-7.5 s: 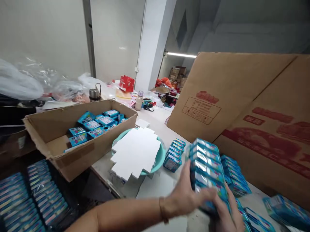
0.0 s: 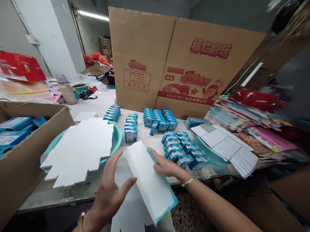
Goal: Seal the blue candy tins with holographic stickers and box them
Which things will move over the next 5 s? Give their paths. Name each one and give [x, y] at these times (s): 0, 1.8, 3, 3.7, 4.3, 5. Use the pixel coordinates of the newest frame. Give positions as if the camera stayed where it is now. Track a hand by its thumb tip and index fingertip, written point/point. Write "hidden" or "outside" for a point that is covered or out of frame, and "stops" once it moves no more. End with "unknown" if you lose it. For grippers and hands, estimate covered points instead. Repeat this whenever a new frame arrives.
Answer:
white and blue folding tray: [151, 180] [132, 190] [143, 143] [159, 121] stops
white and blue folding tray: [130, 203] [130, 203] [130, 203] [134, 182] [134, 184] [143, 186]
left hand: [135, 173]/[124, 150] [128, 176]/[134, 162] [118, 179]/[109, 161] [124, 187]/[118, 171] [122, 165]/[119, 153] [138, 155]/[138, 151]
right hand: [155, 166]/[147, 150] [144, 167]/[145, 162] [156, 139]/[155, 139] [150, 165]/[155, 157] [161, 164]/[161, 151] [152, 156]/[152, 154]

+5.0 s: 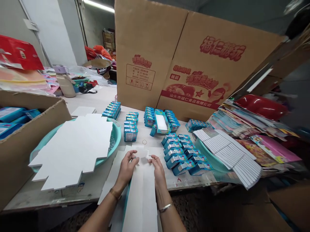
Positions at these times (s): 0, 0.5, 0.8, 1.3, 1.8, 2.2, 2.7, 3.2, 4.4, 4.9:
white and blue folding tray: [142, 197] [132, 199] [129, 205] [125, 205] [119, 202] [132, 194] [131, 194] [144, 195] [133, 213] [127, 201]
left hand: [138, 158]/[137, 153] [132, 158]/[136, 156] [131, 159]/[134, 153] [129, 158]/[130, 151] [129, 177]/[132, 170] [127, 180]/[133, 167] [122, 177]/[126, 179] [132, 175]/[115, 155] [129, 179]/[137, 167] [132, 179]/[132, 174]
right hand: [152, 159]/[152, 156] [140, 154]/[140, 159] [138, 158]/[137, 154] unknown

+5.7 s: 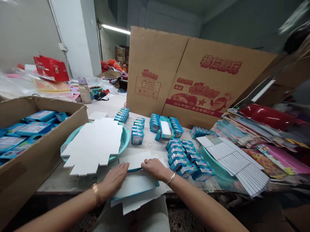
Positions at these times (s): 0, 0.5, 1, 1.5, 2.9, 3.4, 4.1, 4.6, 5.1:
white and blue folding tray: [135, 184] [163, 124] stops
white and blue folding tray: [143, 198] [142, 175] [140, 175] [139, 181] [145, 183] [147, 190] [135, 179] [138, 181] [150, 187]
left hand: [125, 173]/[131, 166] [130, 176]/[124, 160] [132, 180]/[126, 165] [133, 187]/[125, 172] [140, 151]/[138, 146] [143, 150]/[144, 148] [135, 170]/[138, 166] [127, 169]/[130, 172] [139, 166]/[139, 156]
right hand: [147, 165]/[144, 166] [160, 147]/[162, 141] [156, 166]/[162, 160] [160, 186]/[167, 180] [153, 151]/[150, 150] [146, 158]/[146, 155] [153, 165]/[156, 167] [148, 167]/[146, 168] [146, 167]/[141, 156]

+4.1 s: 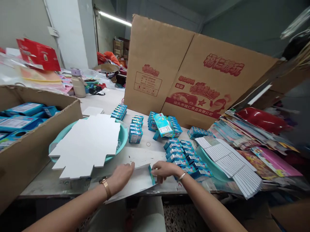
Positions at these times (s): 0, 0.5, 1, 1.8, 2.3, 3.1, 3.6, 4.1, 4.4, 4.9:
white and blue folding tray: [132, 182] [135, 184] [149, 192] [137, 187] [135, 191] [140, 178] [137, 183] [128, 175] [127, 175] [136, 168]
left hand: [132, 172]/[136, 168] [124, 172]/[127, 175] [137, 169]/[137, 158] [140, 167]/[141, 156] [136, 164]/[138, 154] [139, 174]/[141, 164] [131, 171]/[132, 173] [115, 178]/[123, 165] [121, 177]/[120, 163] [132, 165]/[125, 153]
right hand: [151, 167]/[154, 169] [146, 169]/[144, 170] [144, 170]/[139, 158] [147, 155]/[146, 157] [143, 164]/[142, 160] [145, 167]/[146, 162] [144, 167]/[143, 169] [154, 157]/[152, 152] [147, 158]/[149, 150] [136, 141]/[133, 124]

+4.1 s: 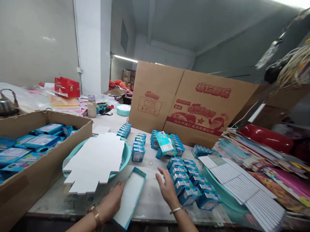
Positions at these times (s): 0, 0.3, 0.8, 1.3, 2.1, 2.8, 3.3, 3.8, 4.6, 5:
white and blue folding tray: [131, 197] [130, 197] [139, 189] [139, 189] [139, 202] [140, 199] [141, 199] [144, 186] [141, 195] [142, 205]
three blue candy tins: [138, 152] [138, 152] [138, 152] [137, 152] [140, 172] [139, 172] [144, 171] [141, 169] stops
three blue candy tins: [140, 139] [140, 139] [140, 139] [140, 139] [140, 139] [140, 139] [140, 139] [139, 141] [158, 158] [144, 194]
left hand: [117, 199]/[126, 185] [124, 198]/[123, 182] [135, 186]/[129, 172] [132, 185]/[133, 172] [132, 187]/[133, 173] [134, 189]/[133, 171] [140, 184]/[137, 163] [143, 188]/[136, 165] [135, 187]/[134, 171] [133, 194]/[134, 181]
right hand: [157, 177]/[155, 171] [150, 178]/[152, 169] [140, 160]/[137, 142] [140, 160]/[135, 142] [146, 185]/[145, 157] [142, 187]/[139, 160] [145, 183]/[149, 162] [139, 148]/[138, 131] [156, 169]/[159, 145] [147, 211]/[146, 179]

